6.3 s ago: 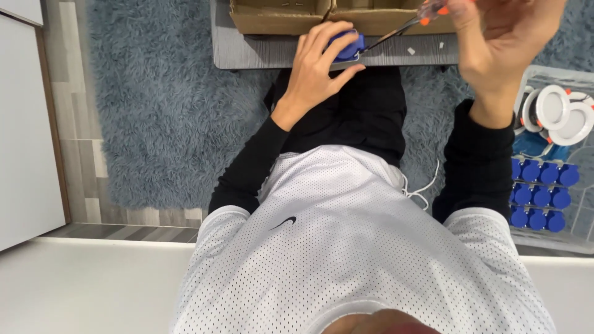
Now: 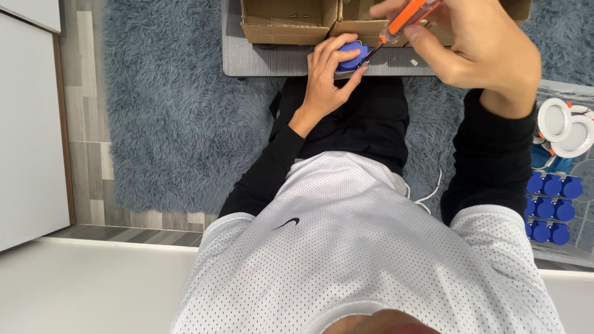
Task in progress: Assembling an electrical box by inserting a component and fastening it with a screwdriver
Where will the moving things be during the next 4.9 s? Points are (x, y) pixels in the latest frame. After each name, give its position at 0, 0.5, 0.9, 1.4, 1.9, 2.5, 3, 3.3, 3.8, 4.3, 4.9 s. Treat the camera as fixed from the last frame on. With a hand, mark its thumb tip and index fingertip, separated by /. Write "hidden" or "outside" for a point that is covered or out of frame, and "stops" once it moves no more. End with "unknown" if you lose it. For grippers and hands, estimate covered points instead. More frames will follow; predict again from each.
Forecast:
orange-handled screwdriver: (394, 30) (393, 27) (393, 25) (400, 18) (396, 26) (394, 26) (348, 15) (338, 17) (361, 13) (407, 13) (420, 22)
left hand: (366, 69)/(360, 53) (367, 70)/(360, 53) (365, 70)/(360, 53) (365, 70)/(360, 53) (366, 70)/(360, 53) (365, 71)/(359, 54) (365, 71)/(359, 54) (362, 74)/(356, 56) (366, 74)/(360, 50) (309, 24)/(305, 4) (302, 29)/(305, 23)

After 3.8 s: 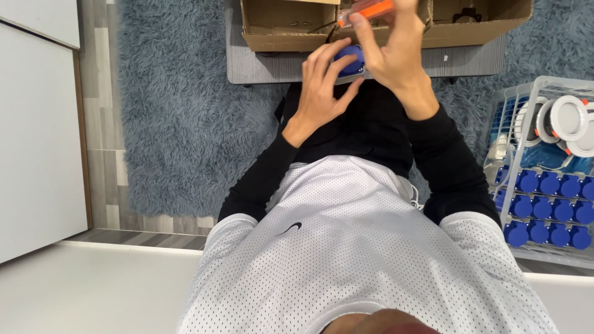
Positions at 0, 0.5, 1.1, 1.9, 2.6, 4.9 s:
orange-handled screwdriver: (351, 19) (396, 17) (410, 25) (401, 40) (362, 78) (334, 34)
small metal screw: hidden (295, 28) (304, 33) (294, 48) hidden (331, 73)
left hand: (362, 77)/(355, 54) (302, 31)/(297, 12) (295, 36)/(297, 31) (292, 53)/(286, 48) (355, 94)/(365, 61) (325, 18)/(334, 22)
right hand: (354, 15)/outside (427, 14)/outside (445, 18)/outside (425, 37)/(479, 13) (343, 87)/(375, 45) (338, 80)/(354, 56)

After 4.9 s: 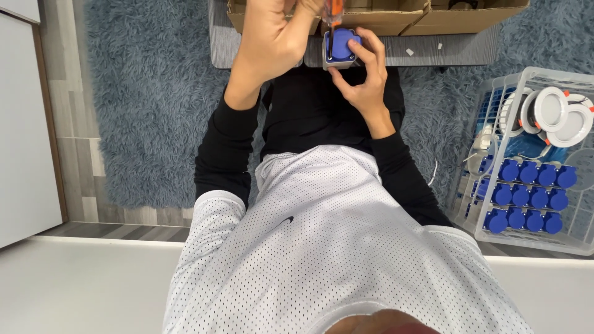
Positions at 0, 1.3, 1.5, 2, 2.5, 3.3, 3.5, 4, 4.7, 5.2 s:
orange-handled screwdriver: (334, 15) (343, 16) (340, 5) (343, 13) (348, 9) (348, 14) (340, 12) (346, 19) (347, 19) (347, 10)
left hand: outside/(336, 1) outside (355, 7)/outside (356, 7)/(355, 1) (360, 16)/outside (357, 23)/outside (349, 10)/outside (353, 17)/outside (361, 30)/outside (357, 25)/outside

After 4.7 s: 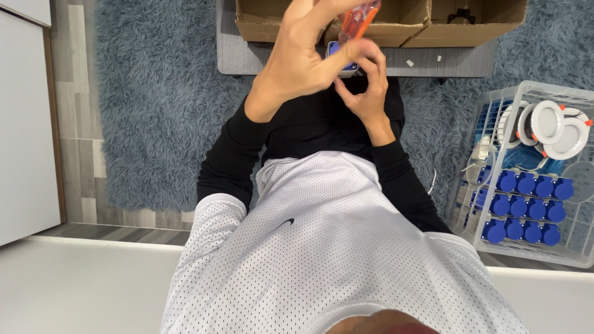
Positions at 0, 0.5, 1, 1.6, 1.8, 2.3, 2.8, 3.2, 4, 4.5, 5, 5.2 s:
orange-handled screwdriver: (353, 28) (353, 20) (352, 16) outside outside outside outside outside (256, 3) (283, 17) (259, 14) (222, 12)
small metal screw: hidden hidden hidden hidden hidden hidden hidden hidden hidden hidden (305, 22) (295, 15)
left hand: (366, 39)/(366, 4) (362, 34)/(360, 5) (348, 36)/outside outside outside outside outside outside (256, 15)/outside (293, 25)/outside (274, 17)/outside (237, 10)/outside

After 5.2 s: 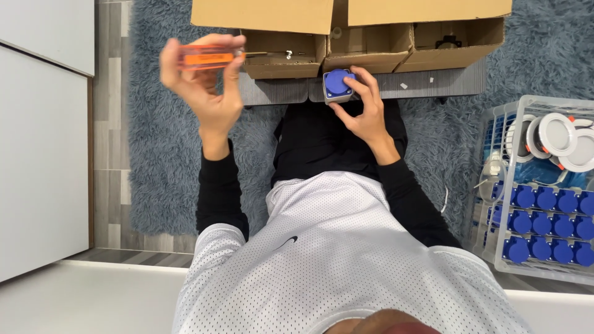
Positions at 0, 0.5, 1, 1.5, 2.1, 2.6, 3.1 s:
orange-handled screwdriver: (227, 57) (215, 54) (207, 54) (202, 56) (211, 73) (235, 88) (245, 88)
small metal screw: (289, 54) (297, 44) (284, 42) (281, 43) (310, 62) (329, 87) (334, 91)
left hand: (241, 53)/(180, 42) (215, 50)/(129, 51) (207, 49)/(122, 51) (203, 51)/(112, 57) (205, 68)/(112, 71) (228, 84)/(140, 78) (241, 83)/(154, 74)
right hand: (331, 104)/(345, 78) (293, 54)/(293, 28) (286, 50)/(282, 34) (290, 56)/(286, 43) (320, 66)/(328, 60) (335, 92)/(342, 84) (327, 102)/(340, 78)

